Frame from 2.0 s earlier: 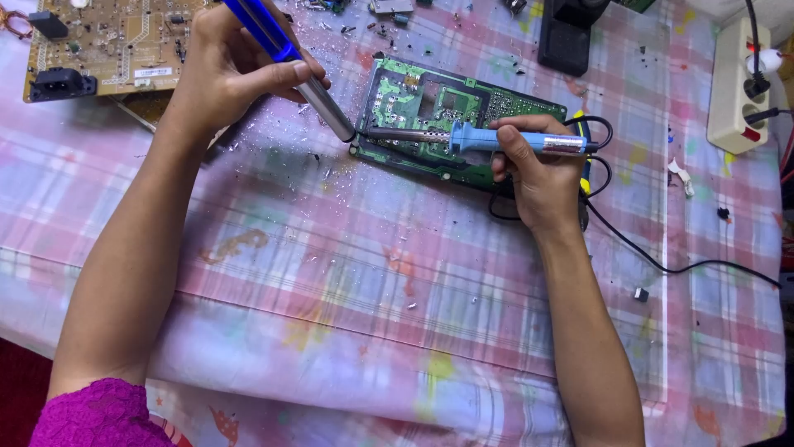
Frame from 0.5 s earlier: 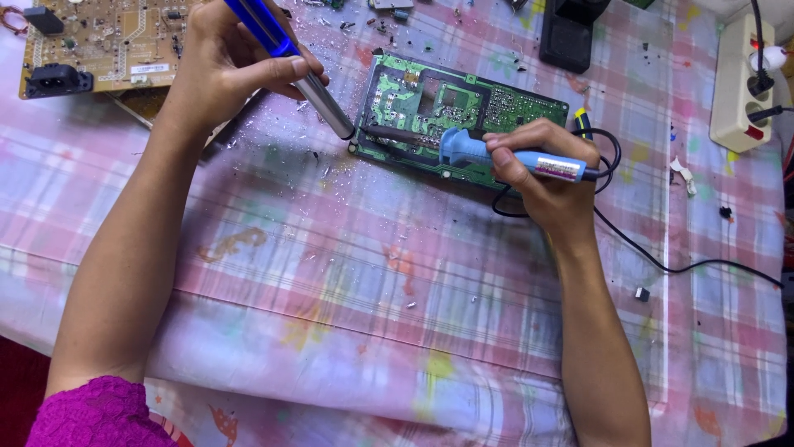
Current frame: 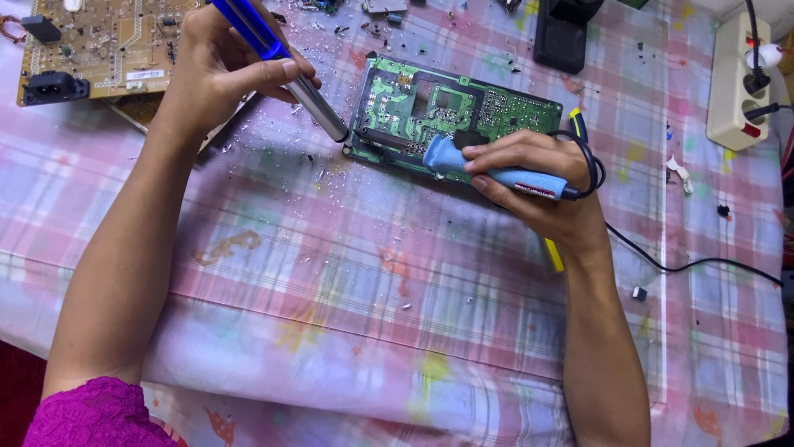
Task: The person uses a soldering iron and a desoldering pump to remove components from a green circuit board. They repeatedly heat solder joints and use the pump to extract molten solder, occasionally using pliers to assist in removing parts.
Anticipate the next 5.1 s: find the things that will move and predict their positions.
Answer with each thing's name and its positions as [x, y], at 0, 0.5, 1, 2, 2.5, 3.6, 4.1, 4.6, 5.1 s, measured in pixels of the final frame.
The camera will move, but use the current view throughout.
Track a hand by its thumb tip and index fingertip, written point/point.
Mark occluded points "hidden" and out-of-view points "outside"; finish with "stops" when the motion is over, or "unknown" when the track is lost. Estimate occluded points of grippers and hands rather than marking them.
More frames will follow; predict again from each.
light blue soldering iron: [457, 159] [457, 156] [456, 155] [444, 171] [439, 180] [457, 170] [461, 166] [466, 154] [463, 155]
right hand: [468, 182]/[468, 168] [468, 180]/[475, 162] [470, 167]/[476, 161] [452, 198]/[457, 187] [444, 210]/[451, 203] [474, 204]/[475, 181] [477, 193]/[477, 174] [487, 150]/[491, 147] [485, 154]/[490, 149]

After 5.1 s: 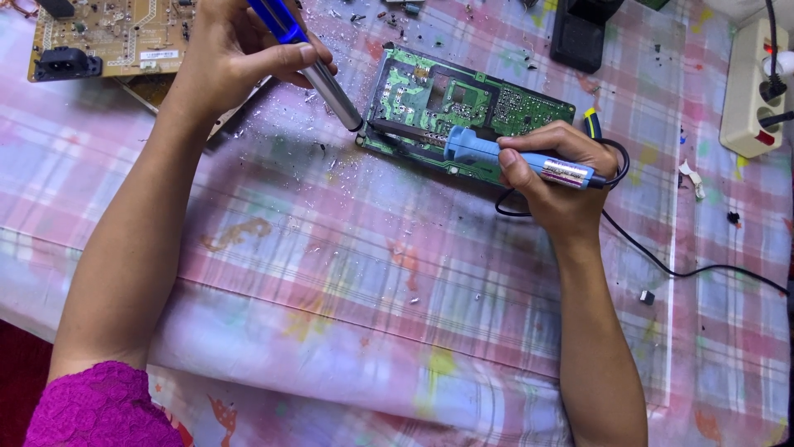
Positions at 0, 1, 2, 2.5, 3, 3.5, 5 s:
light blue soldering iron: [480, 149] [468, 88] [436, 47] [441, 46] [444, 46] [440, 45] [411, 46]
left hand: [317, 51]/[298, 16] [327, 62]/[301, 16] [330, 64]/[303, 35] [329, 61]/[307, 34] [330, 60]/[309, 35] [331, 61]/[309, 45] [327, 59]/[305, 29]
right hand: [502, 148]/[507, 145] [466, 75]/[483, 80] [447, 18]/[445, 23] unknown

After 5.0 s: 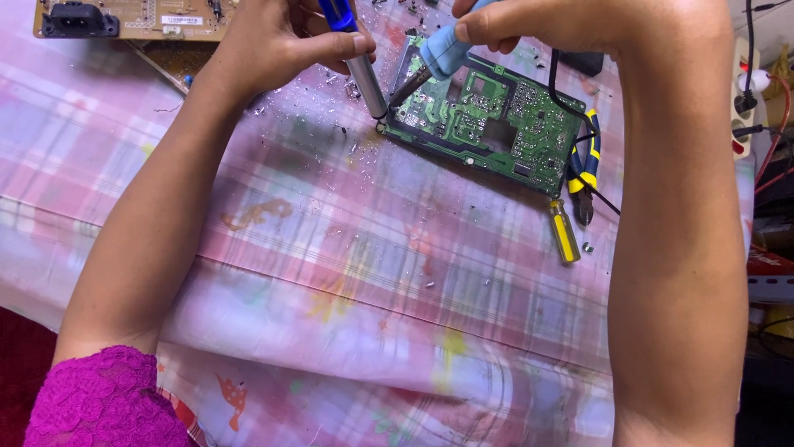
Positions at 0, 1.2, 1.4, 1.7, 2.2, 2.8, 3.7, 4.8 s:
light blue soldering iron: [453, 45] [503, 128] [505, 131] [506, 133] [502, 143] [475, 185] [501, 123] [505, 124]
left hand: [369, 50]/[349, 17] [368, 50]/[344, 22] [371, 52]/[347, 23] [372, 52]/[345, 19] [369, 47]/[345, 16] [371, 49]/[343, 23] [369, 50]/[347, 19] [377, 51]/[363, 34]
right hand: [462, 30]/[460, 19] [525, 132]/[535, 126] [545, 125]/[539, 128] [548, 126]/[543, 132] [532, 144]/[533, 148] [483, 209]/[495, 204] [529, 124]/[543, 116] [532, 115]/[534, 112]

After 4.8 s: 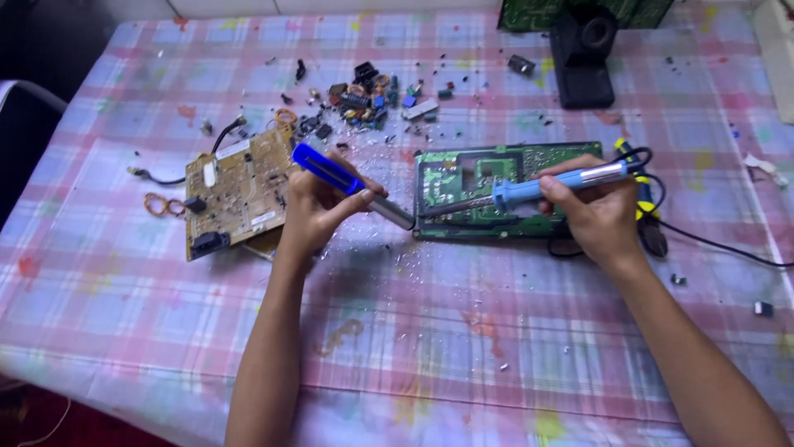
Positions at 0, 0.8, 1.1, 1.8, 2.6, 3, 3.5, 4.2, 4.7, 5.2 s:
light blue soldering iron: [519, 192] [519, 193] [508, 187] [516, 183] [511, 184] [466, 167] [438, 161] [419, 146] [424, 153] [457, 150]
right hand: [539, 178]/[543, 173] [535, 177]/[539, 174] [522, 168]/[528, 170] [540, 161]/[545, 167] [534, 160]/[538, 170] [465, 143]/[474, 147] [436, 142]/[440, 146] [408, 128]/[416, 130] [415, 137]/[424, 143] [456, 127]/[463, 126]

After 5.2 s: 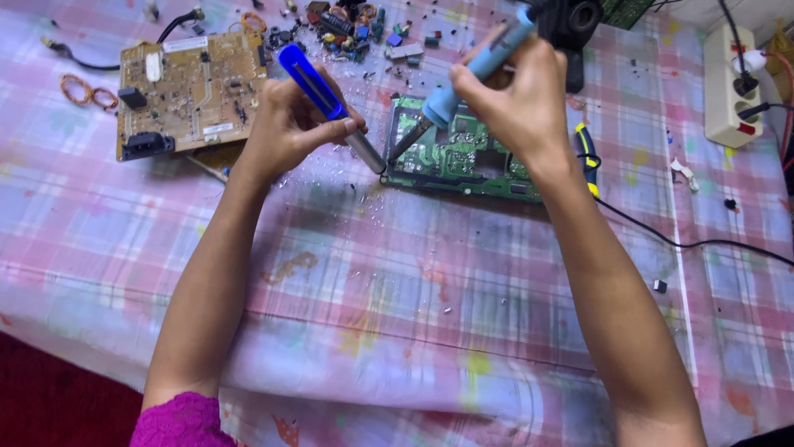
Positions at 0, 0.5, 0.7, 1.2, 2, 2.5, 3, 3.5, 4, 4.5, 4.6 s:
light blue soldering iron: [452, 93] [498, 144] [502, 145] [522, 141] [494, 156] [444, 100] [438, 99] [431, 107] [441, 109] [469, 119] [470, 120]
blue and silver desoldering pump: [335, 112] [330, 110] [335, 111] [341, 115] [338, 112] [329, 118] [314, 115] [320, 119] [325, 123] [326, 118] [326, 115]
green circuit board: [473, 150] [473, 150] [473, 150] [473, 150] [473, 150] [473, 150] [473, 150] [481, 116] [477, 134] [474, 145] [474, 145]
left hand: [363, 126]/[345, 109] [361, 122]/[342, 107] [364, 116]/[345, 106] [369, 124]/[353, 110] [358, 123]/[343, 107] [344, 131]/[335, 113] [336, 127]/[322, 109] [339, 134]/[326, 115] [347, 138]/[327, 122] [347, 131]/[334, 113] [349, 128]/[335, 111]
right hand: [456, 68]/[463, 69] [520, 126]/[519, 128] [527, 128]/[525, 131] [550, 128]/[548, 133] [516, 140]/[517, 148] [445, 70]/[454, 67] [435, 80]/[447, 76] [426, 98]/[437, 97] [434, 94]/[443, 91] [473, 103]/[479, 107] [476, 98]/[482, 108]

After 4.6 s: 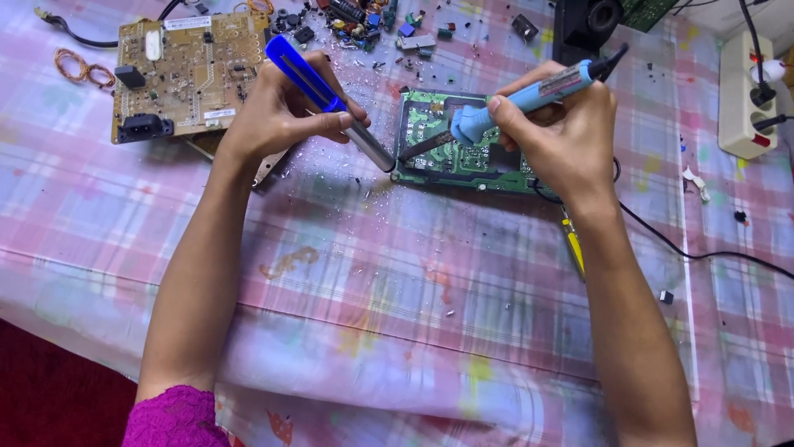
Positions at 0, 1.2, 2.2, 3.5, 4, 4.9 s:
light blue soldering iron: [485, 118] [641, 146] [728, 154] [693, 148] [657, 143] [703, 152]
blue and silver desoldering pump: [334, 106] [352, 115] [454, 83] [391, 49] [388, 102] [446, 48]
green circuit board: [483, 143] [483, 143] [514, 121] [482, 141] [482, 141] [517, 107]
left hand: [357, 120]/[344, 101] [364, 117]/[365, 126] [470, 105]/[464, 85] [413, 35]/[412, 15] [409, 130]/[408, 107] [440, 86]/[448, 66]
right hand: [492, 95]/[498, 106] [666, 148]/[664, 152] [753, 159]/[753, 158] [719, 152]/[719, 151] [682, 146]/[682, 146] [727, 154]/[726, 152]

